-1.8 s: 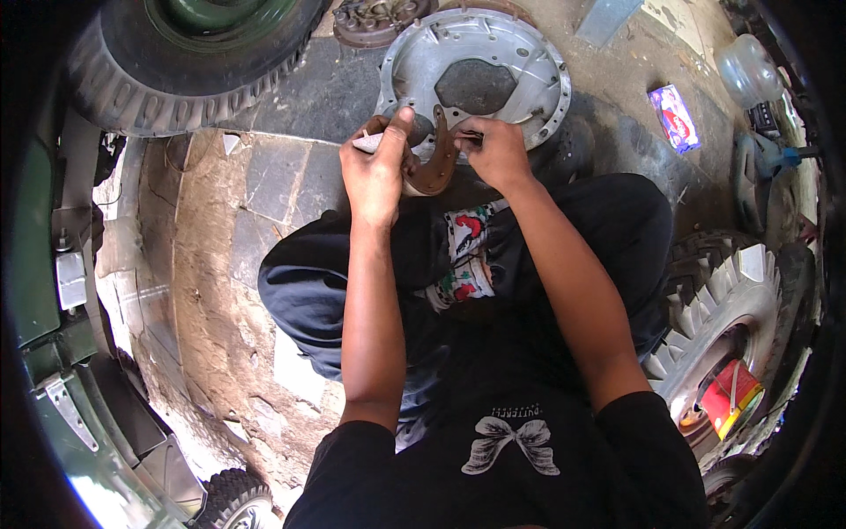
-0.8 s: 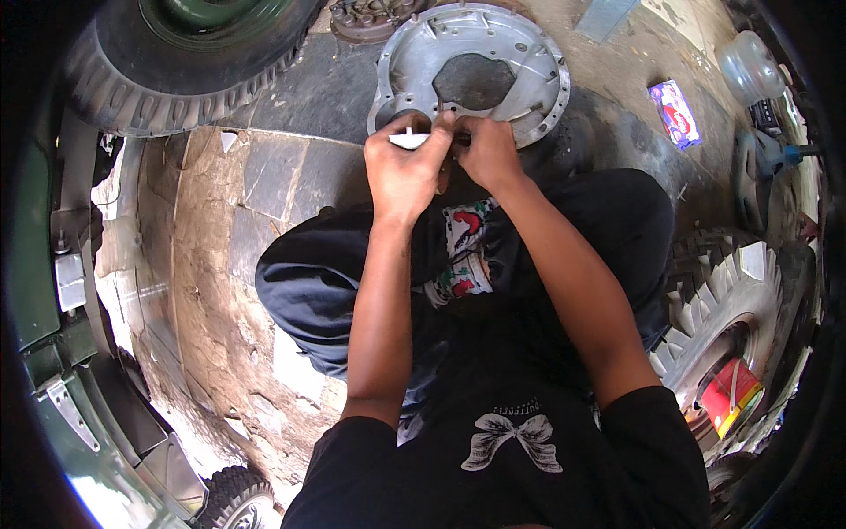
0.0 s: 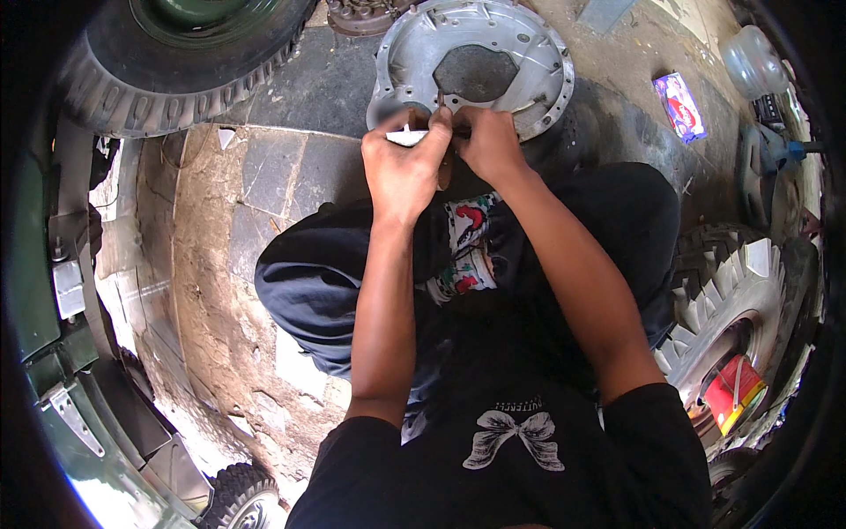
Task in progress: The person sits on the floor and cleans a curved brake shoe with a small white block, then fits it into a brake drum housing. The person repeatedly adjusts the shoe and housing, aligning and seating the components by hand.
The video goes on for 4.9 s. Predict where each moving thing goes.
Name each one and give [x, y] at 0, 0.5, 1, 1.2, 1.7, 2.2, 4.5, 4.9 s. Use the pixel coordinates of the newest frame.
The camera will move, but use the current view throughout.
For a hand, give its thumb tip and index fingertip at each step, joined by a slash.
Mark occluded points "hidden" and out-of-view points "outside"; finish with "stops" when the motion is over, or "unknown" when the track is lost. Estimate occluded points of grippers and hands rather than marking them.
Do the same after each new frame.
curved rusty brake shoe: [444, 169] [444, 170] [443, 168] [442, 170] [442, 171] [438, 171] [397, 187] [418, 183]
small white block: [406, 138] [405, 136] [401, 136] [397, 141] [394, 145] [386, 147] hidden [374, 184]
small thin dark scraping tool: [461, 131] [459, 128] [456, 125] [457, 131] [457, 129] [454, 128] [473, 85] [473, 82]
left hand: [444, 109]/[440, 143] [444, 109]/[441, 142] [443, 110]/[439, 140] [435, 113]/[435, 140] [432, 117]/[433, 140] [425, 117]/[427, 143] [302, 149]/[321, 150] [361, 167]/[364, 163]
right hand: [455, 139]/[454, 126] [454, 134]/[458, 125] [453, 132]/[459, 125] [451, 132]/[457, 124] [452, 128]/[457, 120] [449, 128]/[454, 120] [450, 80]/[456, 74] [449, 76]/[455, 71]

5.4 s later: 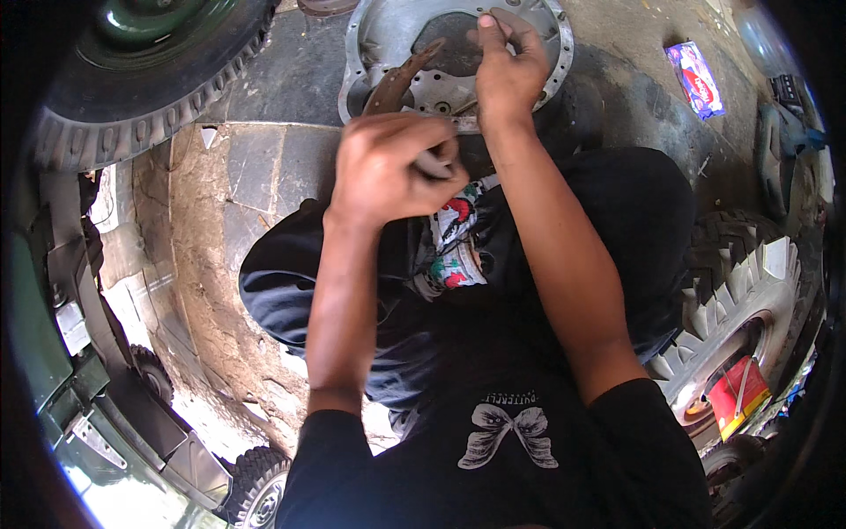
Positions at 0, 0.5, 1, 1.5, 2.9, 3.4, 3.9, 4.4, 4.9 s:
curved rusty brake shoe: [385, 101] [368, 104] [378, 132] [406, 136] [389, 137] [397, 139] [397, 142] [399, 147] [395, 150]
small white block: [431, 165] [388, 164] hidden hidden hidden hidden [420, 117] stops
small thin dark scraping tool: [509, 44] [517, 41] [501, 36] [464, 47] [457, 68] [462, 81] [467, 88] [457, 98] [447, 114]
left hand: [447, 158]/[443, 149] [409, 146]/[405, 134] [281, 138]/[292, 123] [324, 120]/[340, 110] [320, 104]/[318, 95] [333, 94]/[339, 87] [331, 94]/[338, 87] [335, 93]/[347, 85] [334, 88]/[360, 81]
right hand: [483, 21]/[490, 16] [492, 16]/[501, 11] [473, 17]/[484, 10] [432, 37]/[443, 25] [434, 77]/[446, 69] [448, 90]/[456, 81] [456, 97]/[467, 86] [448, 110]/[455, 95] [443, 120]/[444, 108]

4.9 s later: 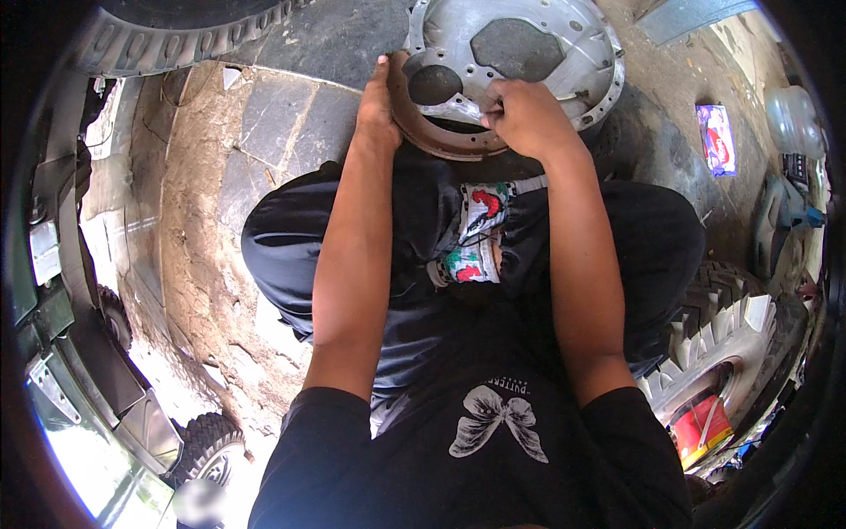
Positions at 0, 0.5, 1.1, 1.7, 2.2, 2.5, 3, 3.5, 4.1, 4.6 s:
curved rusty brake shoe: [426, 134] [412, 120] [433, 117] [441, 113] [442, 118] [447, 120] [444, 121] [443, 122] [446, 126] [435, 137]
small thin dark scraping tool: [492, 111] [443, 120] [428, 104] [446, 112] [432, 94] [436, 96] [434, 96] [451, 121] [465, 127] [614, 83]
left hand: [383, 56]/[407, 57] [372, 68]/[400, 57] [387, 68]/[409, 74] [396, 65]/[419, 69] [394, 68]/[416, 72] [397, 69]/[419, 80] [394, 73]/[413, 71] [389, 70]/[415, 79] [391, 66]/[413, 74] [381, 72]/[378, 73]
right hand: [486, 116]/[490, 105] [428, 130]/[429, 116] [421, 112]/[421, 101] [434, 115]/[439, 106] [421, 97]/[429, 91] [425, 97]/[432, 91] [423, 102]/[433, 95] [441, 125]/[452, 119] [455, 131]/[465, 123] [590, 60]/[588, 60]

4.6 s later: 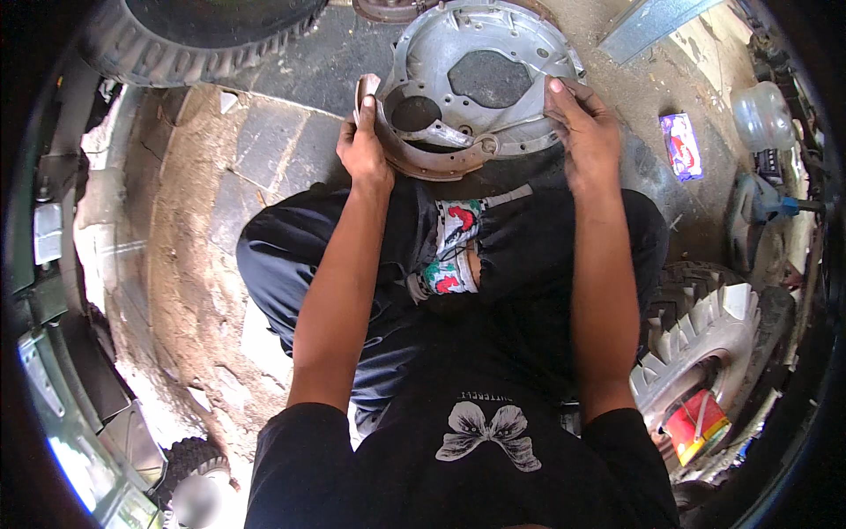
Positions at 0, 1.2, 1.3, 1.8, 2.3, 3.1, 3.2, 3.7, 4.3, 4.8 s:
curved rusty brake shoe: [415, 161] [462, 190] [465, 190] [474, 182] [475, 184] [454, 205] [469, 201] [438, 188] [416, 187] [414, 187]
small thin dark scraping tool: [571, 101] hidden hidden hidden hidden hidden hidden hidden [507, 106] [466, 155]
left hand: [368, 101]/[364, 103] [327, 178]/[366, 119] [324, 183]/[368, 121] [281, 195]/[366, 121] [274, 201]/[368, 131] [341, 196]/[417, 168] [329, 184]/[387, 160] [354, 150]/[391, 161] [312, 156]/[367, 160] [323, 151]/[377, 157]
right hand: [548, 81]/[548, 83] [573, 57]/[557, 54] [582, 57]/[565, 50] [615, 69]/[602, 65] [608, 71]/[597, 66] [527, 63]/[528, 67] [534, 65]/[533, 70] [527, 61]/[527, 66] [489, 92]/[491, 89] [457, 163]/[459, 149]

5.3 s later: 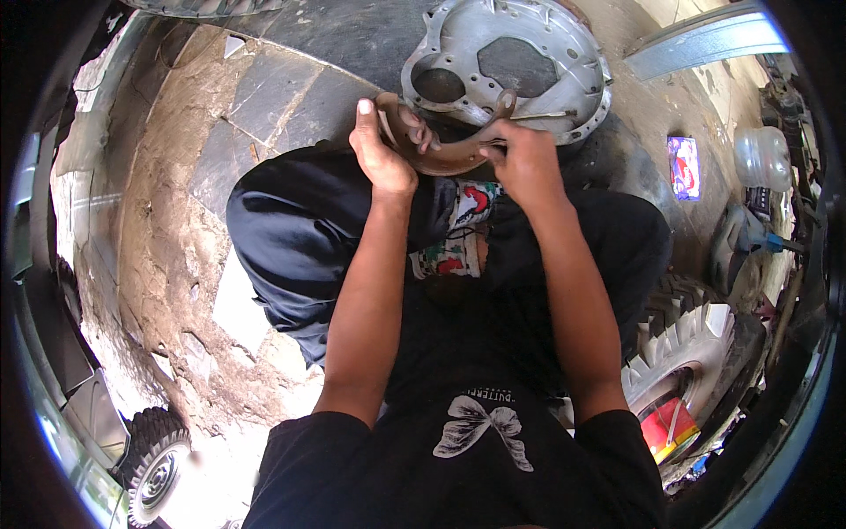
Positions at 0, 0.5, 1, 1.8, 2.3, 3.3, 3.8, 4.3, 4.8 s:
small thin dark scraping tool: [492, 143] [478, 146] [483, 155] [466, 165] [501, 145] [531, 119] [515, 135] [507, 142] [513, 136]
right hand: [485, 151]/[490, 139] [468, 154]/[474, 142] [468, 160]/[480, 151] [454, 170]/[468, 156] [490, 149]/[498, 134] [514, 119]/[524, 110] [516, 138]/[508, 124] [508, 147]/[490, 134] [513, 140]/[502, 125]

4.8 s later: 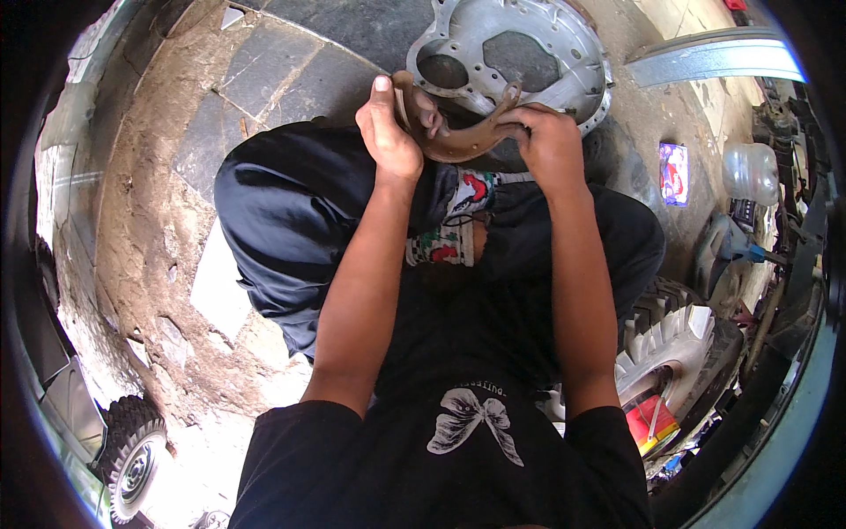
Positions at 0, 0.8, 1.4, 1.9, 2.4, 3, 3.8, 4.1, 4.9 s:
curved rusty brake shoe: [453, 145] [450, 152] [451, 146] [451, 145] [452, 145] [454, 144] [451, 146] [450, 146] [432, 146]
right hand: [514, 132]/[505, 117] [506, 135]/[493, 127] [510, 126]/[499, 119] [508, 131]/[493, 127] [501, 132]/[493, 125] [502, 128]/[501, 115] [479, 145]/[476, 136] [476, 145]/[474, 135] [444, 148]/[446, 136]

